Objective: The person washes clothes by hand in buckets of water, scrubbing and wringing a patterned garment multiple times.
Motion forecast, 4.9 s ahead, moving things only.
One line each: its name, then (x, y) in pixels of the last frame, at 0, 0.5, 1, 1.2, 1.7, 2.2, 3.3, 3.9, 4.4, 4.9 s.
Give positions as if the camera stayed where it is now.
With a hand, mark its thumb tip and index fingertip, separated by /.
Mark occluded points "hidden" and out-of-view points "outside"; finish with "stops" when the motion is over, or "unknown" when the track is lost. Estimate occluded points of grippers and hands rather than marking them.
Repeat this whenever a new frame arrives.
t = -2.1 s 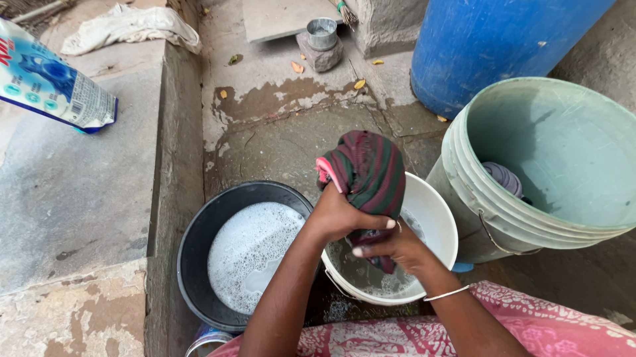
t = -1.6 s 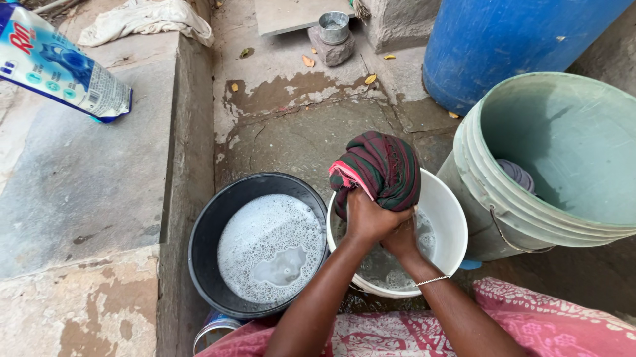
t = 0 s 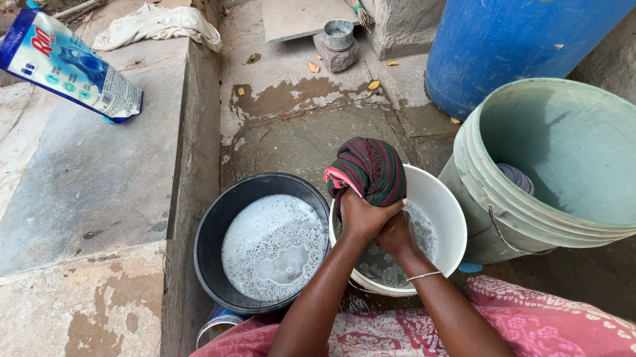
maroon and green striped garment: (370, 177) (372, 177) (405, 207) (413, 214) (412, 230) (369, 196) (383, 178) (359, 168) (382, 168) (374, 163)
left hand: (404, 202)/(374, 183) (403, 206)/(376, 183) (408, 266)/(405, 218) (408, 284)/(411, 229) (399, 313)/(409, 235) (332, 158)/(344, 157) (368, 215)/(337, 182) (353, 200)/(317, 168) (376, 211)/(334, 174) (372, 210)/(319, 162)
right hand: (367, 224)/(372, 210) (362, 229)/(369, 212) (401, 220)/(399, 172) (395, 216)/(392, 172) (412, 212)/(401, 181) (399, 178)/(382, 183) (425, 171)/(403, 161) (384, 184)/(397, 155) (416, 184)/(412, 183) (409, 182)/(398, 179)

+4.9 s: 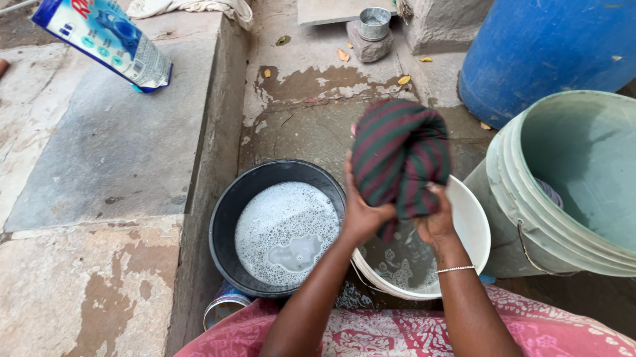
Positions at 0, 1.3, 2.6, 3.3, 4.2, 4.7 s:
maroon and green striped garment: (400, 161) (395, 164) (379, 142) (420, 228) (394, 202) (417, 205)
left hand: (393, 208)/(344, 152) (382, 204)/(343, 149) (357, 194)/(322, 131) (404, 233)/(438, 187) (375, 219)/(358, 142) (412, 189)/(389, 160)
right hand: (434, 184)/(422, 179) (403, 206)/(400, 199) (417, 216)/(440, 155) (408, 248)/(418, 171) (451, 211)/(465, 154) (415, 211)/(428, 180)

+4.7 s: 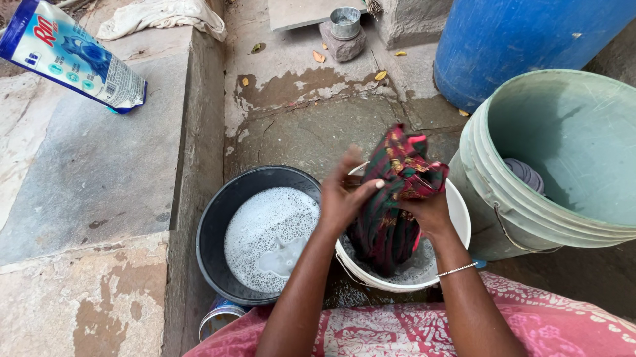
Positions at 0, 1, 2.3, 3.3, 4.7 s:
maroon and green striped garment: (396, 198) (382, 204) (384, 256) hidden (389, 210)
left hand: (383, 183)/(363, 157) (373, 177)/(363, 169) (388, 233)/(380, 231) (388, 242)/(376, 243) (382, 209)/(369, 177)
right hand: (393, 204)/(404, 173) (384, 201)/(404, 164) (399, 228)/(399, 227) (389, 227)/(395, 232) (386, 199)/(386, 187)

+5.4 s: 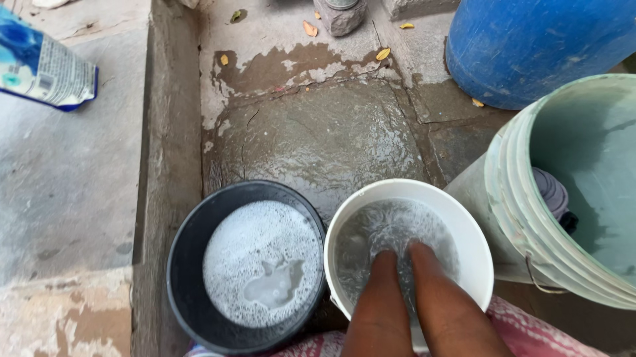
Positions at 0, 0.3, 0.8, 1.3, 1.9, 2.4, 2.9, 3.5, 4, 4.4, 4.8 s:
maroon and green striped garment: hidden hidden hidden (404, 237) (408, 251) (408, 257) (396, 257) (388, 283) (382, 249) (415, 215) (434, 228)
left hand: (402, 279)/(388, 263) (398, 278)/(385, 263) (388, 272)/(377, 255) (391, 228)/(375, 197) (417, 277)/(405, 228) (420, 296)/(384, 193) (417, 261)/(401, 223) (382, 260)/(367, 232) (365, 233)/(361, 209) (424, 176)/(405, 159) (465, 212)/(427, 117)
right hand: (407, 263)/(412, 257) (407, 270)/(413, 265) (391, 257)/(397, 253) (406, 204)/(406, 200) (432, 210)/(412, 210) (471, 221)/(402, 205) (446, 246)/(421, 182) (440, 306)/(410, 204) (405, 299)/(382, 238) (391, 262)/(392, 230) (439, 244)/(405, 218)

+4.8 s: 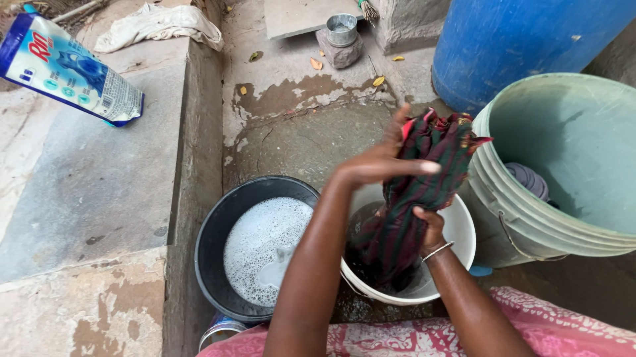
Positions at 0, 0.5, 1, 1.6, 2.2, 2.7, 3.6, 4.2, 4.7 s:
maroon and green striped garment: (412, 198) (391, 205) (384, 207) (407, 218) (398, 211) (414, 212) (401, 222) (376, 214) (396, 210)
left hand: (432, 171)/(400, 103) (364, 163)/(373, 138) (337, 236)/(337, 137) (420, 211)/(396, 162) (409, 178)/(363, 153) (357, 168)/(369, 153) (424, 235)/(393, 166) (377, 162)/(349, 153) (370, 186)/(349, 109)
right hand: (417, 210)/(389, 194) (407, 207)/(376, 180) (402, 234)/(380, 208) (371, 228)/(368, 210) (376, 234)/(372, 223) (440, 208)/(403, 193) (411, 198)/(393, 186) (373, 223)/(383, 181) (409, 213)/(380, 200)

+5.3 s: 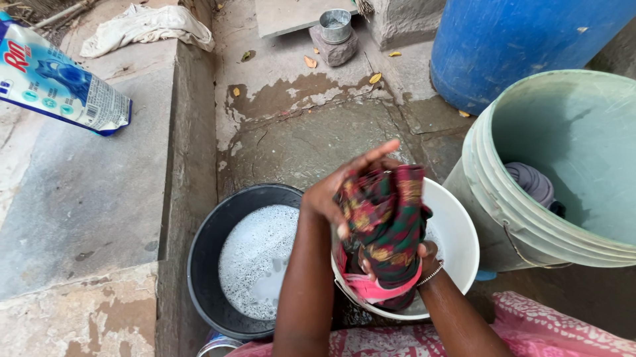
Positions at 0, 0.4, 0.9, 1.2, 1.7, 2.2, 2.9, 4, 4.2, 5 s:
maroon and green striped garment: (386, 228) (385, 231) (372, 234) (372, 239) (370, 235) (374, 256) (376, 268) (349, 206) (339, 197) (416, 229)
left hand: (344, 238)/(395, 142) (383, 255)/(404, 178) (384, 247)/(376, 194) (372, 251)/(366, 206) (381, 235)/(366, 201) (390, 203)/(375, 199) (386, 175)/(379, 201) (371, 238)/(357, 199) (360, 227)/(348, 191) (393, 191)/(400, 167)
right hand: (428, 257)/(368, 226) (407, 284)/(370, 222) (360, 273)/(358, 237) (346, 265)/(355, 226) (351, 247)/(358, 234) (352, 237)/(360, 217) (351, 233)/(359, 216) (371, 233)/(365, 187) (379, 278)/(364, 212) (449, 222)/(404, 197)

